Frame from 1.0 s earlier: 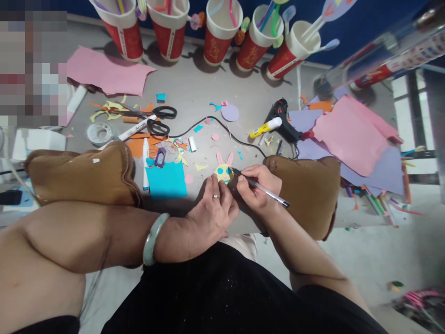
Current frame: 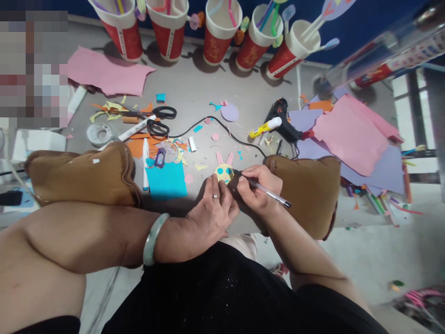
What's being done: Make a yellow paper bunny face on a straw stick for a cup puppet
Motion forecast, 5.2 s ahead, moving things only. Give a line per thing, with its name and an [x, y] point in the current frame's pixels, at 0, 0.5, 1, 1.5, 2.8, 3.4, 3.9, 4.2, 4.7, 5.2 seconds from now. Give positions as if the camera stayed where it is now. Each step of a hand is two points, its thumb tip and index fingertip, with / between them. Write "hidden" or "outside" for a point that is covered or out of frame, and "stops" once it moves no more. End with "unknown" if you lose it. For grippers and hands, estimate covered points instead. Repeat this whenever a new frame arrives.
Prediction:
clear pen with black grip: [261, 187] [262, 187] [261, 188] [262, 187] [263, 196] [267, 187] [299, 179] [263, 187] [254, 184] [257, 185]
right hand: [241, 177]/[243, 177] [242, 177]/[243, 177] [241, 177]/[243, 176] [243, 176]/[245, 176] [240, 184]/[241, 184] [246, 177]/[248, 170] [277, 165]/[275, 164] [239, 179]/[241, 171] [234, 178]/[236, 174] [235, 177]/[237, 174]

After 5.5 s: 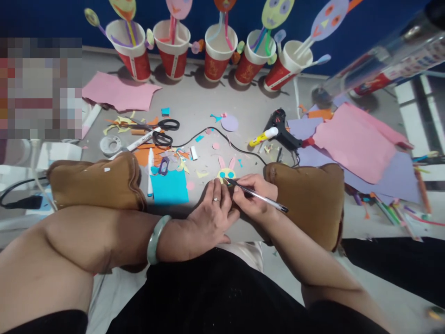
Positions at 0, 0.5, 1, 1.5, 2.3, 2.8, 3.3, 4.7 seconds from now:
clear pen with black grip: [256, 195] [252, 197] [253, 196] [252, 196] [252, 195] [257, 197] [265, 196] [272, 197]
right hand: [235, 187]/[237, 184] [234, 189]/[235, 186] [233, 188]/[234, 186] [232, 188]/[234, 187] [233, 188]/[235, 186] [237, 186]/[240, 186] [244, 185]/[247, 186] [250, 184]/[253, 184]

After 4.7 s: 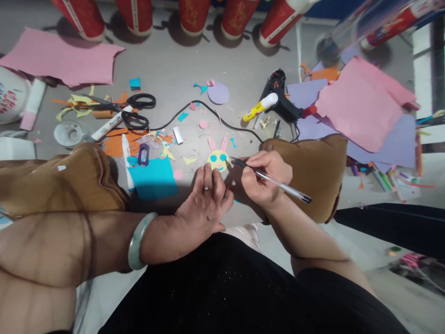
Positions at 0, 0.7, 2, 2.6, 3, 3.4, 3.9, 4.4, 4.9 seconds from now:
clear pen with black grip: [268, 179] [251, 181] [249, 182] [248, 181] [264, 178] stops
right hand: [243, 167]/[247, 166] [228, 172]/[230, 170] [226, 173]/[230, 173] [226, 172]/[228, 171] [238, 167]/[241, 167] stops

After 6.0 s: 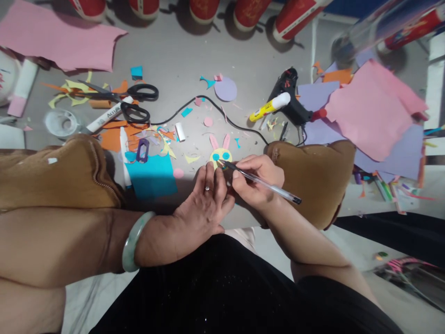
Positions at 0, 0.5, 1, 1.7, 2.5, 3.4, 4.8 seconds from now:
right hand: [232, 172]/[236, 167] [230, 173]/[234, 170] [229, 172]/[232, 170] [229, 172]/[232, 170] [229, 172]/[232, 169] [230, 173]/[234, 172] [240, 167]/[244, 166]

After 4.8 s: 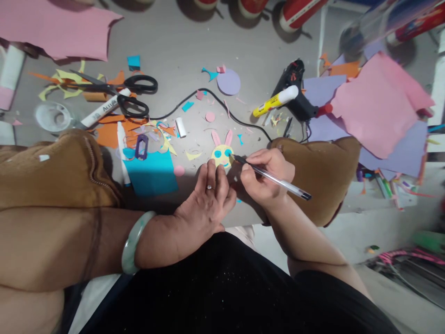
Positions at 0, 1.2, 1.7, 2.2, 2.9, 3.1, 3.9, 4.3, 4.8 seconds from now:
clear pen with black grip: [270, 176] [277, 179] [306, 164] [294, 170] [259, 178] stops
right hand: [243, 164]/[247, 163] [249, 165]/[254, 165] [275, 152]/[283, 153] [266, 156]/[269, 156] [233, 169]/[236, 167] stops

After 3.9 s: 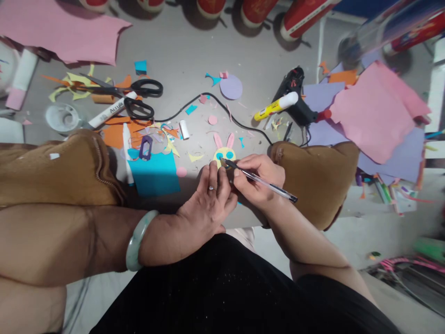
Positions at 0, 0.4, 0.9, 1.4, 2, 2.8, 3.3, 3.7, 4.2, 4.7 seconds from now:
clear pen with black grip: [259, 179] [259, 178] [259, 179] [259, 179] [258, 179] [276, 180] [274, 177] stops
right hand: [234, 171]/[237, 169] [234, 171]/[237, 169] [233, 171]/[236, 170] [234, 172]/[237, 171] [234, 171]/[238, 169] [248, 167]/[253, 166] [247, 165]/[250, 165] stops

